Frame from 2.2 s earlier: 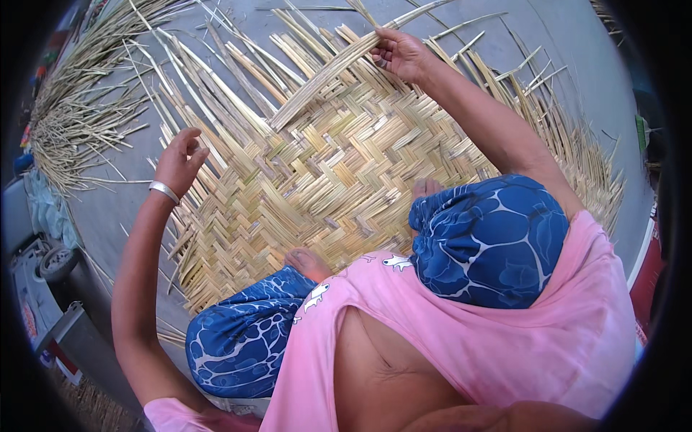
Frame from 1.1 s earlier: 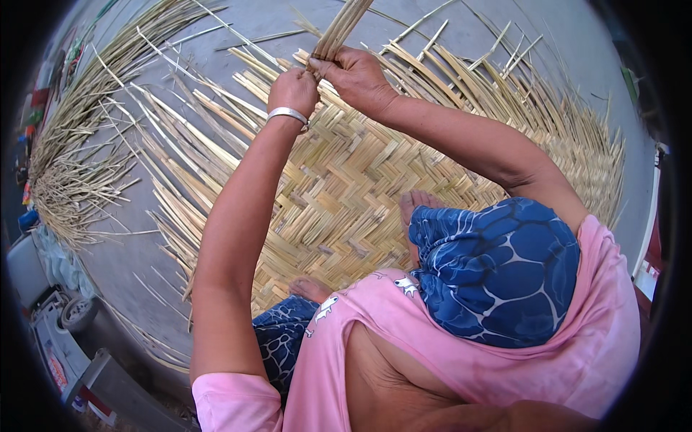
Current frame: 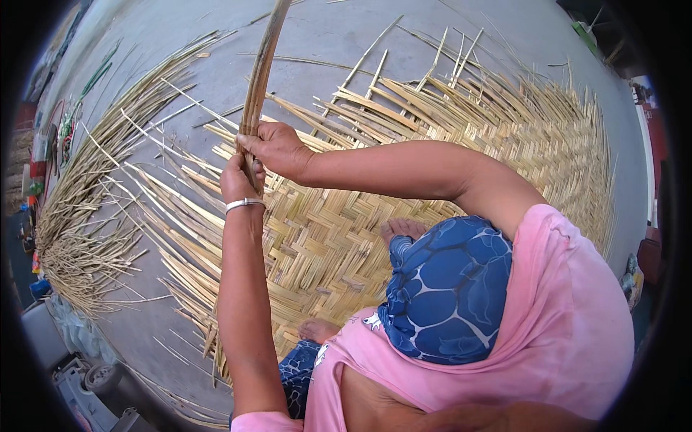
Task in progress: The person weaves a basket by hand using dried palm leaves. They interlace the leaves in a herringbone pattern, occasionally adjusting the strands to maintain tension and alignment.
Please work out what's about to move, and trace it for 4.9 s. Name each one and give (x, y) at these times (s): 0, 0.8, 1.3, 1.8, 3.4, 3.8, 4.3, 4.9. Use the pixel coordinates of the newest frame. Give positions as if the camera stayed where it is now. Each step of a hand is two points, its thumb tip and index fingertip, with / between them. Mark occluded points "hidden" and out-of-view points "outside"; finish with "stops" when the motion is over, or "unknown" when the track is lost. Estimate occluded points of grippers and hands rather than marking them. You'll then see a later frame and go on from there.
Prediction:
bundle of dried palm leaf strips: (257, 95) (260, 74) (278, 59) (294, 98) (266, 176) (238, 171) (224, 192) (222, 188)
long pale palm leaf offcut: hidden hidden hidden hidden (320, 163) (305, 172) stops
left hand: (238, 152)/(250, 153) (225, 148)/(237, 147) (254, 150)/(260, 150) (265, 141)/(266, 146) (256, 214)/(248, 216) (247, 208)/(244, 208) (238, 208)/(238, 213) (237, 207)/(239, 212)
right hand: (240, 137)/(242, 147) (229, 150)/(234, 158) (249, 122)/(253, 129) (267, 124)/(262, 135) (294, 198)/(304, 212) (238, 174)/(237, 176) (240, 175)/(241, 170) (247, 175)/(252, 168)

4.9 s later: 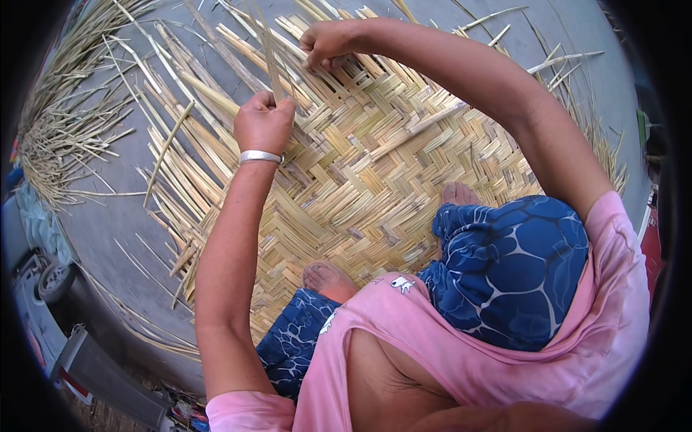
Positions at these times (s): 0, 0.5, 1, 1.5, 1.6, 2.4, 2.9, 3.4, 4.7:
bundle of dried palm leaf strips: (274, 73) (280, 70) (279, 69) (276, 69) (273, 70) (267, 72) (287, 68) (328, 77) (359, 65)
left hand: (286, 101)/(282, 107) (291, 99)/(286, 106) (291, 99)/(287, 104) (291, 97)/(287, 103) (290, 96)/(285, 102) (286, 95)/(279, 103) (298, 90)/(295, 90) (309, 95)/(305, 91) (356, 78)/(340, 73)
right hand: (306, 70)/(314, 64) (334, 88)/(332, 77) (323, 74)/(315, 67) (315, 60)/(307, 51) (311, 63)/(303, 56) (291, 78)/(296, 58) (298, 75)/(301, 74) (341, 63)/(336, 60) (376, 60)/(368, 59)

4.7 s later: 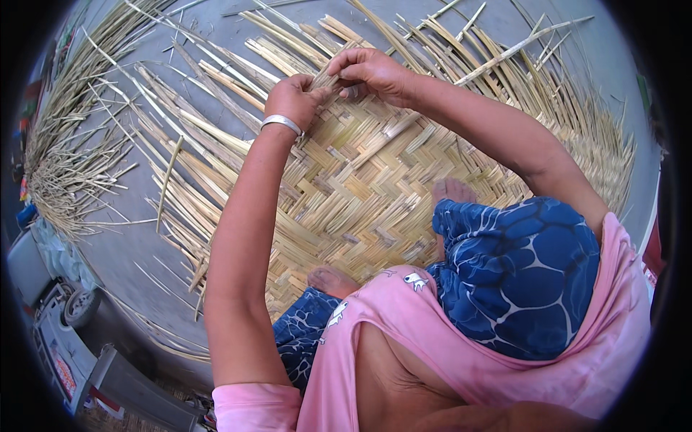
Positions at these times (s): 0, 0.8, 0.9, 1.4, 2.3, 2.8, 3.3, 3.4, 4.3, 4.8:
bundle of dried palm leaf strips: (327, 78) (291, 72) (290, 71) (302, 67) (303, 69) (300, 117) (283, 135) (291, 124) stops
left hand: (327, 91)/(313, 87) (303, 82)/(300, 96) (303, 81)/(302, 96) (313, 81)/(312, 92) (292, 63)/(313, 79) (334, 102)/(315, 86) (337, 120)/(321, 100) (317, 131)/(309, 110) (245, 143)/(244, 141) (262, 142)/(259, 141)
right hand: (340, 71)/(332, 71) (295, 53)/(293, 47) (296, 57)/(290, 48) (298, 59)/(294, 49) (299, 59)/(293, 52) (319, 56)/(310, 46) (324, 65)/(314, 36) (335, 67)/(320, 36) (400, 116)/(381, 101) (397, 114)/(380, 100)

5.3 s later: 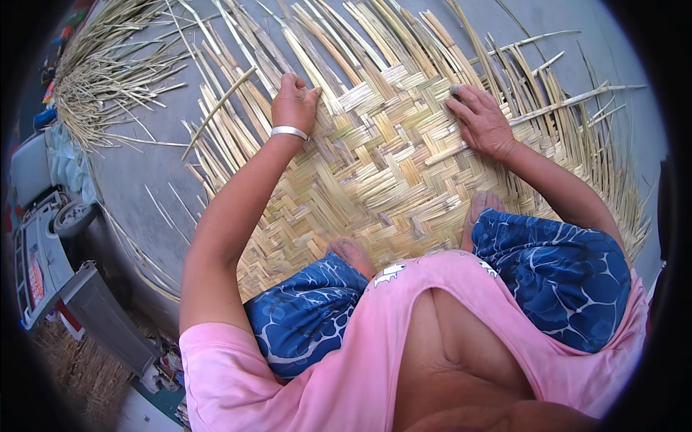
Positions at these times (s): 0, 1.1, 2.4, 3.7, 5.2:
long thin palm leaf strip: hidden (254, 55) (225, 2) (200, 32) (296, 67)
left hand: (318, 90)/(300, 87) (267, 74)/(270, 68) (240, 25)/(248, 21) (225, 61)/(234, 52) (258, 93)/(263, 90)
right hand: (464, 119)/(451, 99) (469, 119)/(454, 99) (464, 104)/(452, 88) (281, 77)/(285, 86) (358, 102)/(352, 98)

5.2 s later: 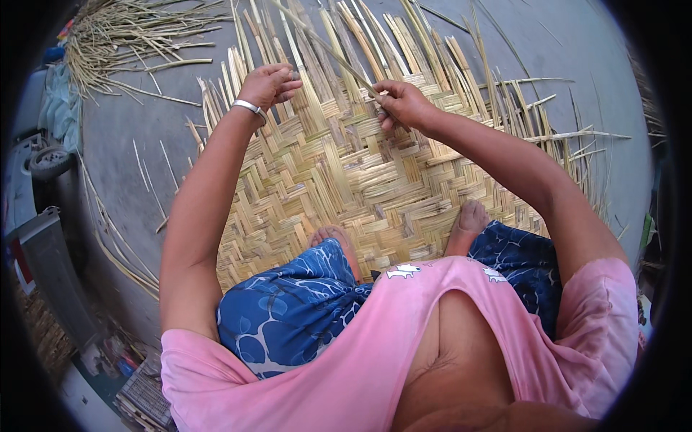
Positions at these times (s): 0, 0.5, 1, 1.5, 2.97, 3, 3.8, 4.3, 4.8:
long thin palm leaf strip: (330, 52) (334, 42) (335, 53) (217, 86) (268, 123) (267, 123) (339, 93) (280, 121) (280, 118)
left hand: (287, 65)/(290, 66) (313, 52)/(305, 54) (313, 44)/(313, 45) (272, 74)/(274, 68) (356, 75)/(352, 80) (355, 75)/(351, 80) (362, 77)/(357, 80) (349, 89)/(350, 80) (352, 87)/(356, 85)
right hand: (378, 97)/(371, 94) (349, 68)/(344, 68) (349, 72)/(346, 75) (384, 74)/(380, 77) (375, 55)/(379, 50) (373, 56)/(377, 50) (382, 49)/(383, 49) (406, 70)/(404, 67) (414, 69)/(412, 68)

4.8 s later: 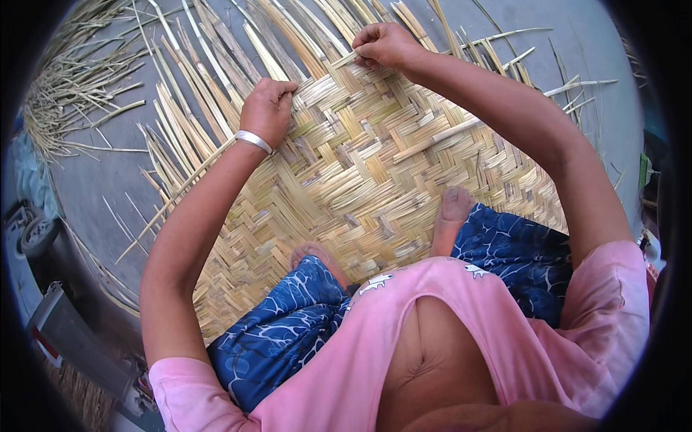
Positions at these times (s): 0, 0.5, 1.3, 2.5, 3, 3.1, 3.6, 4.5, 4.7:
long thin palm leaf strip: (222, 151) (341, 61) (342, 32) (233, 140) (223, 147) (218, 155) (177, 190) (174, 115) (172, 104)
left hand: (289, 93)/(294, 88) (330, 69)/(337, 53) (344, 45)/(337, 53) (339, 83)/(341, 61) (337, 104)/(342, 85) (315, 131)/(320, 111) (183, 177)/(190, 171) (220, 146)/(210, 152) (215, 149)/(204, 143)
right hand: (357, 51)/(355, 50) (378, 26)/(380, 18) (342, 14)/(337, 14) (348, 30)/(347, 26) (359, 18)/outside (348, 21)/outside (248, 128)/(237, 125) (238, 130)/(242, 128) (239, 130)/(244, 128)

